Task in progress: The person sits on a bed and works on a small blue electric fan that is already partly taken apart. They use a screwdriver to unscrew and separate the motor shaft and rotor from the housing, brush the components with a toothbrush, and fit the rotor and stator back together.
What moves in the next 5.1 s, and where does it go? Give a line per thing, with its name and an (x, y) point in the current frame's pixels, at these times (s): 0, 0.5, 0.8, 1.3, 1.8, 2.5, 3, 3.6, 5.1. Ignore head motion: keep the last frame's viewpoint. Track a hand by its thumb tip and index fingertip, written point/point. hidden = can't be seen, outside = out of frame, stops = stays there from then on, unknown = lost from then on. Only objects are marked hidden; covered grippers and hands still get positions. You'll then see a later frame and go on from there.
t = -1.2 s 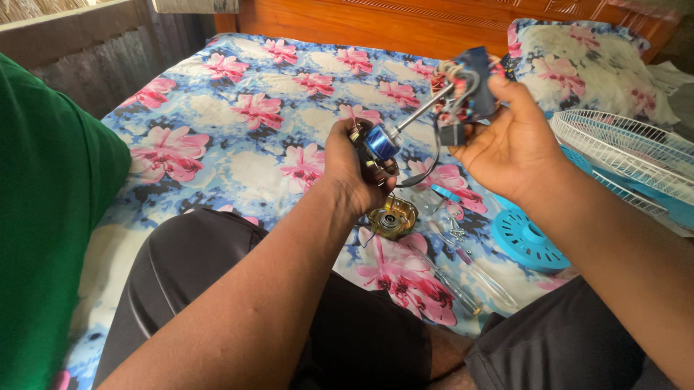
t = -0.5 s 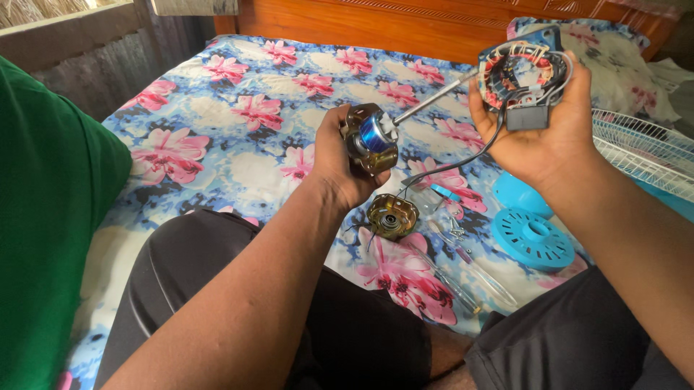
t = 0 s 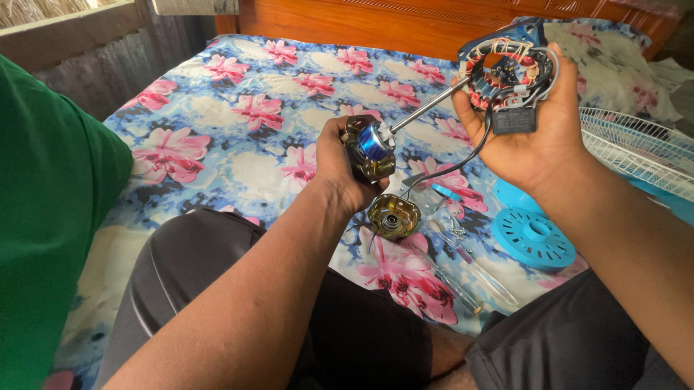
blue rotor with steel shaft: (376, 140) (378, 145) (383, 146) (395, 134) stops
wound stator with capacitor and cable: (504, 74) (498, 74) (460, 90) (422, 119) (421, 127) (423, 138) (422, 138) (416, 136) (421, 132)
brass-colored motor end housing: (363, 152) (363, 157) (369, 157) (382, 142) (381, 145) (385, 151) (387, 150) (385, 142) (383, 140)
left hand: (351, 118)/(373, 128) (348, 124)/(375, 138) (354, 121)/(380, 136) (364, 105)/(394, 121) (365, 102)/(389, 118) (370, 102)/(377, 124) (369, 105)/(385, 121) (373, 118)/(376, 120) (362, 98)/(380, 107)
right hand: (558, 41)/(500, 50) (557, 47)/(482, 68) (483, 74)/(468, 71) (431, 117)/(429, 98) (430, 123)/(430, 120) (436, 119)/(423, 121) (432, 131)/(423, 128) (423, 131)/(420, 129) (428, 129)/(425, 115)

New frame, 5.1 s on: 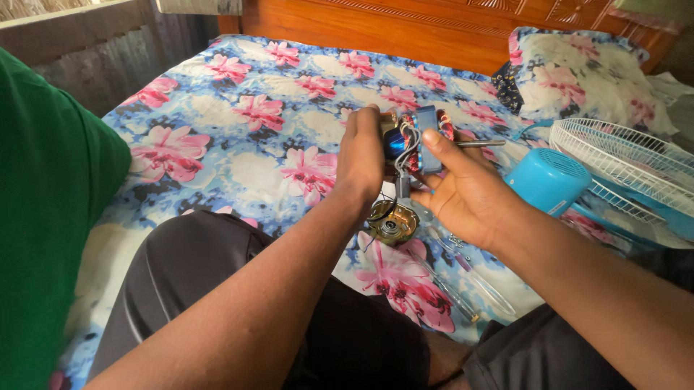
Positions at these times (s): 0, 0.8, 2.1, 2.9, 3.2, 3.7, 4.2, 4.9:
blue rotor with steel shaft: (396, 143) (371, 138) (333, 120) (377, 144) (418, 148) (444, 164) (465, 154) (528, 166)
wound stator with capacitor and cable: (426, 140) (509, 95) (367, 239) (374, 259) (374, 259) (374, 259) (378, 265) (395, 272)
brass-colored motor end housing: (387, 146) (358, 151) (324, 138) (363, 156) (362, 165) (338, 187) (318, 204) (318, 204)
left hand: (368, 104)/(385, 113) (336, 119)/(370, 139) (295, 114)/(334, 126) (348, 110)/(380, 141) (357, 125)/(368, 149) (335, 186)/(329, 165) (398, 256)/(383, 220) (403, 263)/(407, 266)
right hand: (434, 137)/(430, 123) (544, 84)/(486, 97) (375, 215)/(355, 240) (407, 163)/(397, 166) (425, 139)/(422, 150) (441, 148)/(433, 155) (462, 132)/(456, 146) (506, 146)/(519, 171)

